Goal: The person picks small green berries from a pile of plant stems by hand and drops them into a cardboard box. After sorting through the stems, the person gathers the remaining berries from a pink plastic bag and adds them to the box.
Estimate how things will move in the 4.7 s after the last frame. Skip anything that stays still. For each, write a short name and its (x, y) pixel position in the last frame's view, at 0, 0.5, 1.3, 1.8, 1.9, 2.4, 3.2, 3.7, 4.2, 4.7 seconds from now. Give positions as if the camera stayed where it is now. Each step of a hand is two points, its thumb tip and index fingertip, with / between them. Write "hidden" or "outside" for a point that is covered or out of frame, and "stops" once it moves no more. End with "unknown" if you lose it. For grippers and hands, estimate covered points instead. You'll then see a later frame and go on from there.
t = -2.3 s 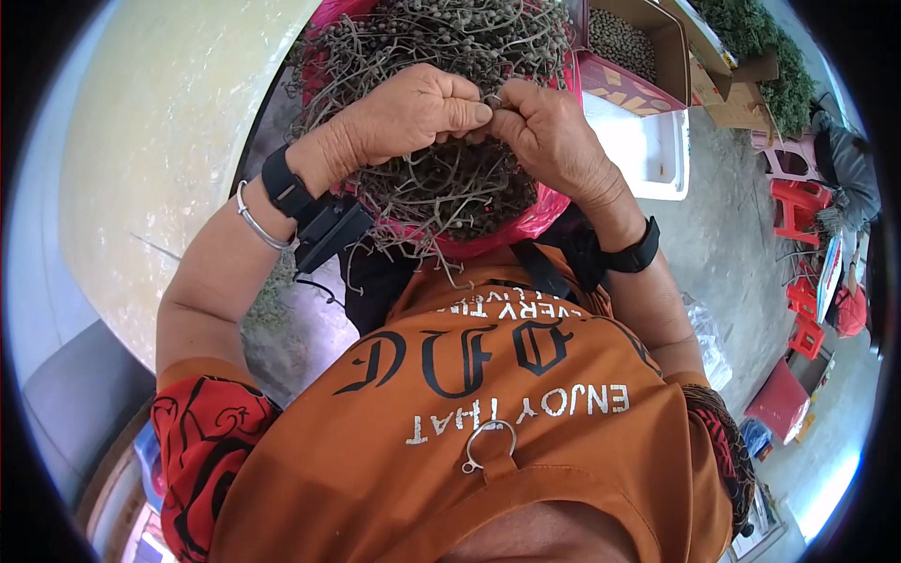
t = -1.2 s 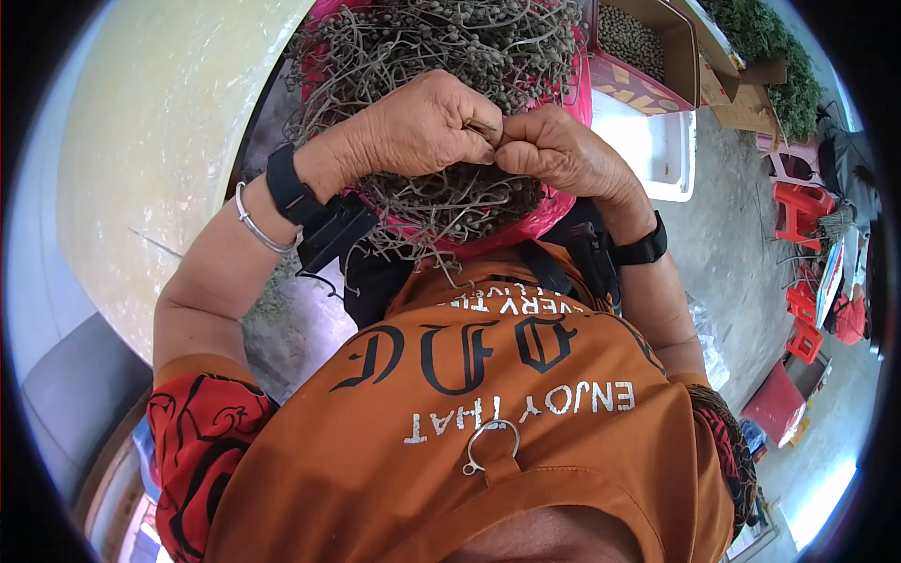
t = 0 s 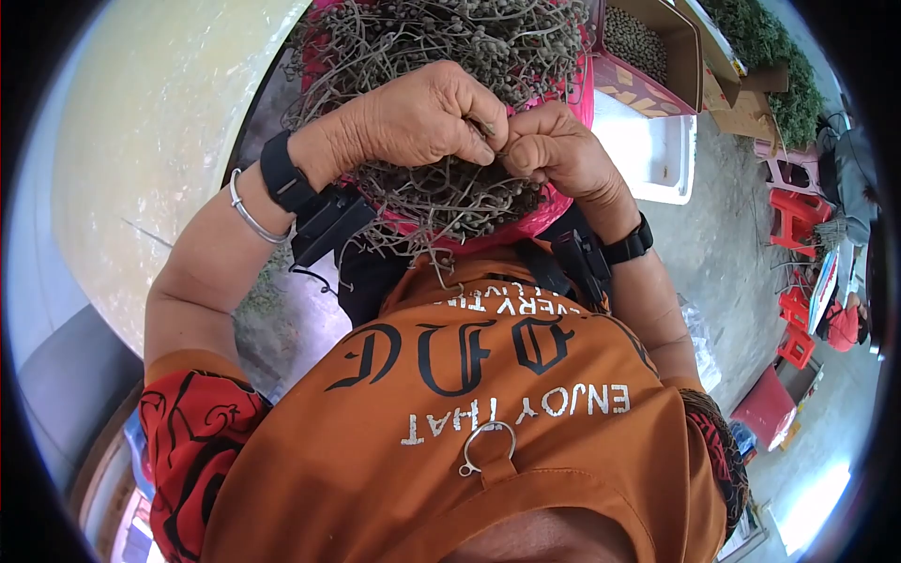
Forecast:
thin berry stem sprig: (490, 139) (482, 143) (481, 66) (497, 81) (507, 86) (500, 106) (492, 91) (497, 109) (487, 127) (502, 131)
left hand: (487, 162)/(487, 153) (477, 167)/(477, 161) (510, 78)/(523, 97) (522, 117)/(535, 74) (516, 131)/(538, 73) (493, 122)/(490, 115) (495, 109)/(491, 115) (495, 132)/(492, 136) (477, 145)/(463, 136) (494, 155)/(481, 144)
right hand: (505, 156)/(503, 169) (556, 175)/(544, 179) (483, 111)/(496, 85) (496, 110)/(502, 91) (512, 102)/(520, 92) (495, 127)/(500, 118) (563, 105)/(570, 121) (501, 133)/(511, 134) (571, 111)/(565, 115) (508, 113)/(525, 133)

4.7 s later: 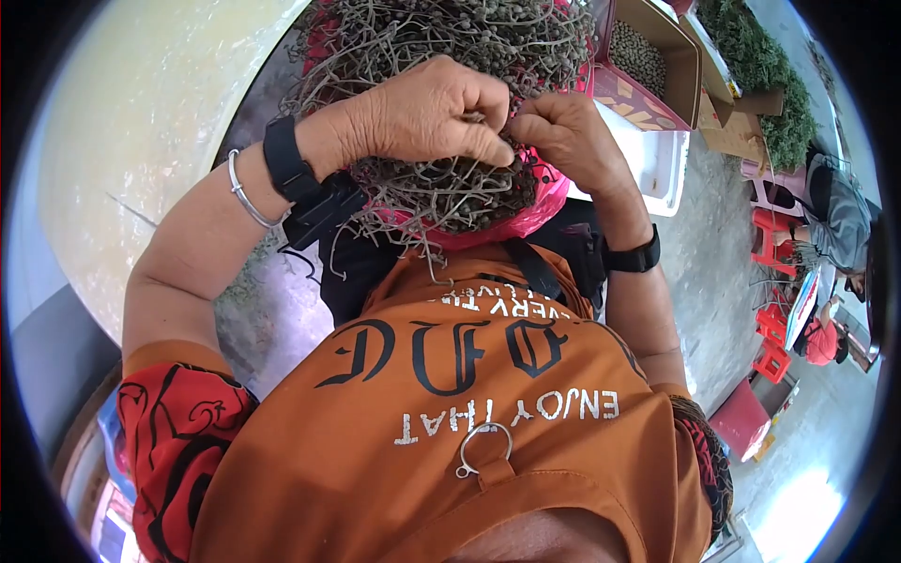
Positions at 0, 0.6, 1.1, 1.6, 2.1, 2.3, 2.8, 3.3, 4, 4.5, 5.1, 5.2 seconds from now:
thin berry stem sprig: (500, 131) (489, 157) (478, 138) (480, 130) (477, 164) (465, 154) (492, 132) (499, 124) (484, 92) (493, 132) (470, 136) (458, 150)
handful of small green berries: hidden hidden hidden hidden hidden hidden hidden hidden (586, 149) (646, 106) (686, 78) hidden
left hand: (491, 153)/(479, 142) (477, 165)/(461, 148) (461, 161)/(452, 145) (484, 142)/(472, 129) (460, 171)/(454, 153) (458, 158)/(453, 145) (468, 154)/(472, 150) (502, 131)/(512, 107) (494, 99)/(484, 110) (490, 135)/(472, 129) (476, 147)/(472, 138) (471, 159)/(466, 148)
right hand: (507, 114)/(522, 134) (510, 175)/(508, 173) (529, 146)/(534, 148) (482, 138)/(500, 150) (503, 171)/(511, 183) (543, 177)/(543, 185) (496, 110)/(500, 110) (523, 126)/(523, 136) (578, 107)/(567, 115) (500, 144)/(508, 161) (700, 57)/(685, 45) (694, 49)/(679, 37)

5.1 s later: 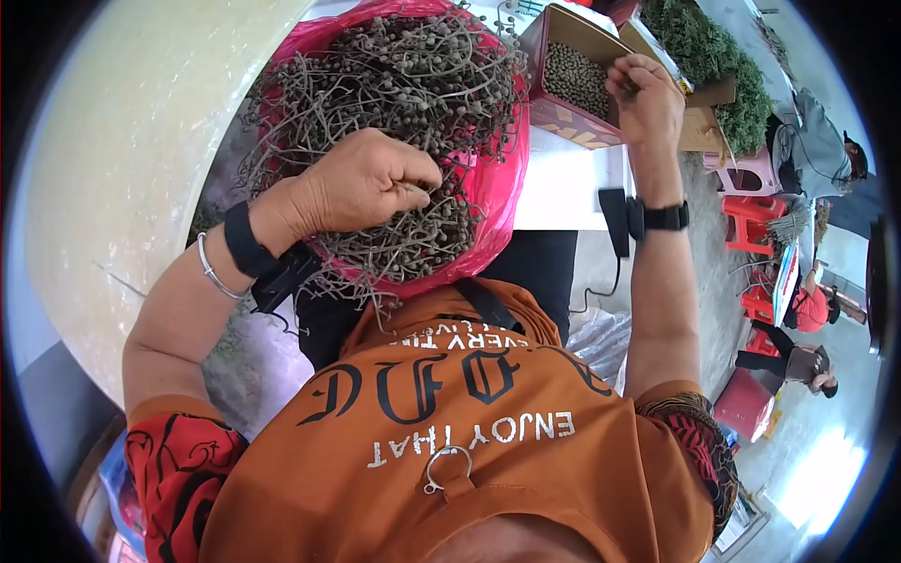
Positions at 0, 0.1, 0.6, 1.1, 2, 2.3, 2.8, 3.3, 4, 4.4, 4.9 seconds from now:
thin berry stem sprig: hidden hidden hidden hidden hidden hidden (462, 133) (448, 162) (455, 169) (439, 158) (441, 160)
left hand: (426, 196)/(421, 188) (423, 208)/(417, 198) (404, 216)/(400, 213) (413, 221)/(420, 209) (450, 212)/(426, 194) (442, 228)/(417, 207) (452, 222)/(438, 197) (443, 171)/(454, 147) (441, 170)/(441, 163) (435, 161)/(424, 153) (428, 155)/(431, 150)
right hand: (639, 64)/(623, 55) (633, 58)/(618, 48) (587, 113)/(571, 103) (461, 165)/(465, 160) (452, 131)/(465, 110) (429, 132)/(449, 109) (473, 121)/(473, 120) (463, 168)/(461, 182) (471, 183)/(499, 197) (443, 166)/(453, 164) (449, 175)/(467, 193)

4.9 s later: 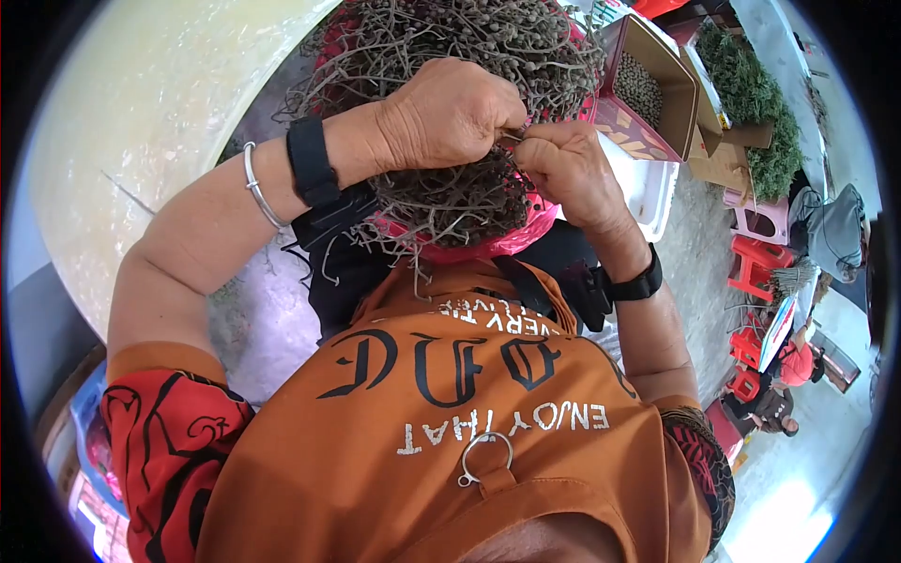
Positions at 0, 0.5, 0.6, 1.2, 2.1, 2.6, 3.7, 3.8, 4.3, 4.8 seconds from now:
thin berry stem sprig: (512, 135) (519, 106) (517, 105) (515, 107) (509, 110) (505, 112) (511, 107) (510, 105) (512, 101) (507, 111)
left hand: (499, 127)/(504, 123) (503, 105)/(504, 101) (499, 108)/(499, 102) (500, 110)/(506, 105) (497, 109)/(491, 102) (494, 115)/(487, 108) (494, 104)/(495, 98) (495, 103)/(495, 97) (497, 108)/(507, 94) (496, 123)/(497, 107)
right hand: (517, 151)/(530, 174) (615, 153)/(614, 182) (605, 142)/(601, 164) (512, 121)/(524, 135) (574, 106)/(568, 134) (494, 131)/(507, 128) (541, 129)/(544, 111) (533, 134)/(538, 111) (521, 115)/(528, 100) (512, 120)/(527, 116)

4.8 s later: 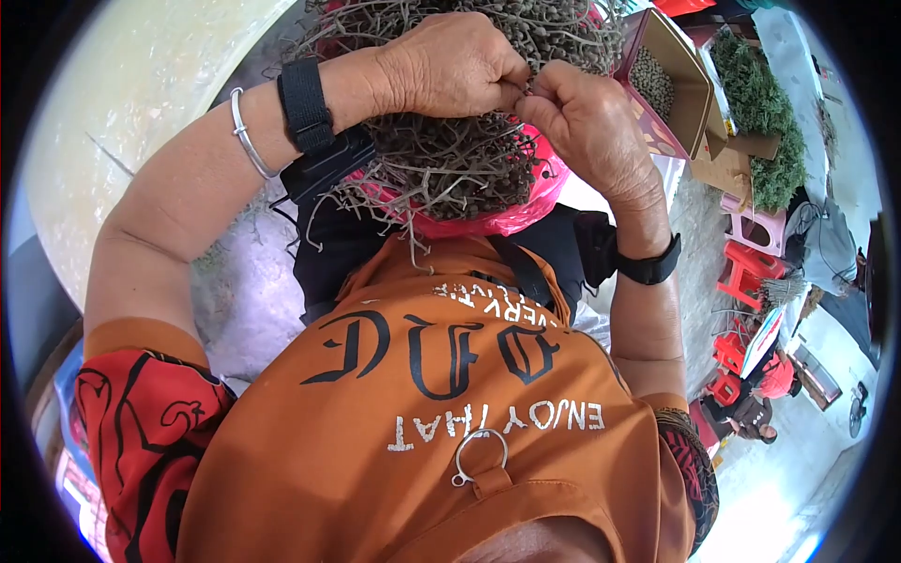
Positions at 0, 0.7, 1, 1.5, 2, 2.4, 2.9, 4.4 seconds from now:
thin berry stem sprig: (524, 90) (525, 113) (539, 87) (531, 69) (529, 79) (519, 94) (511, 108) (506, 119)
left hand: (510, 101)/(513, 85) (508, 113)/(501, 110) (530, 74)/(504, 78) (529, 61)/(523, 74) (526, 69)/(520, 73) (524, 102)/(509, 93) (526, 137)/(535, 127) (508, 147)/(485, 129)
right hand: (529, 99)/(545, 97) (528, 124)/(537, 124) (576, 111)/(573, 130) (582, 112)/(574, 108) (544, 112)/(560, 110) (552, 101)/(562, 106) (530, 117)/(535, 121) (520, 125)/(533, 155)

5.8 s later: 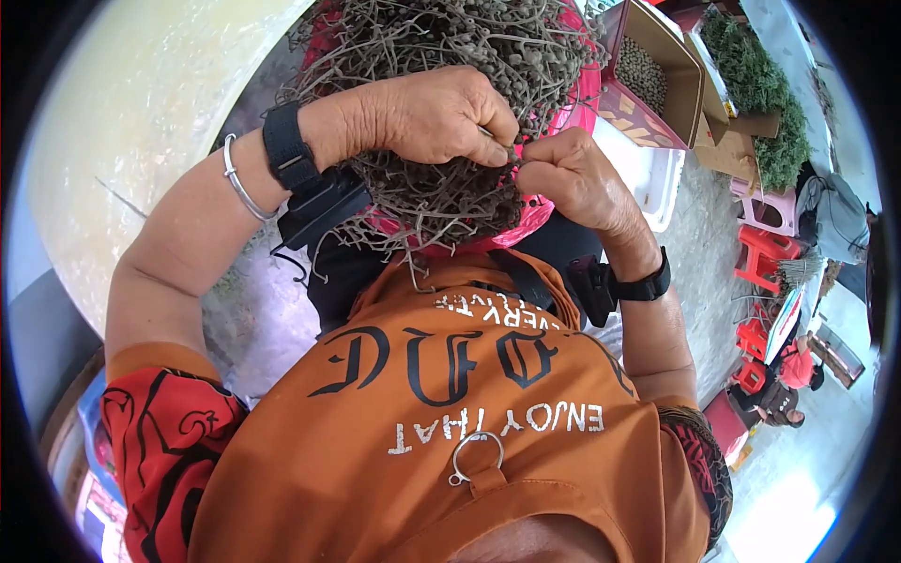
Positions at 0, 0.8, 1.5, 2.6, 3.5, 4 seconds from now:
thin berry stem sprig: (504, 146) (488, 124) (477, 160) (494, 110) (517, 120) (502, 168)
left hand: (497, 167)/(474, 150) (501, 147)/(483, 131) (476, 179)/(465, 156) (504, 134)/(471, 123) (527, 150)/(550, 116) (499, 184)/(488, 167)
right hand: (528, 183)/(545, 190) (487, 134)/(500, 146) (597, 228)/(593, 225) (510, 120)/(531, 112) (534, 123)/(545, 128) (520, 177)/(537, 189)

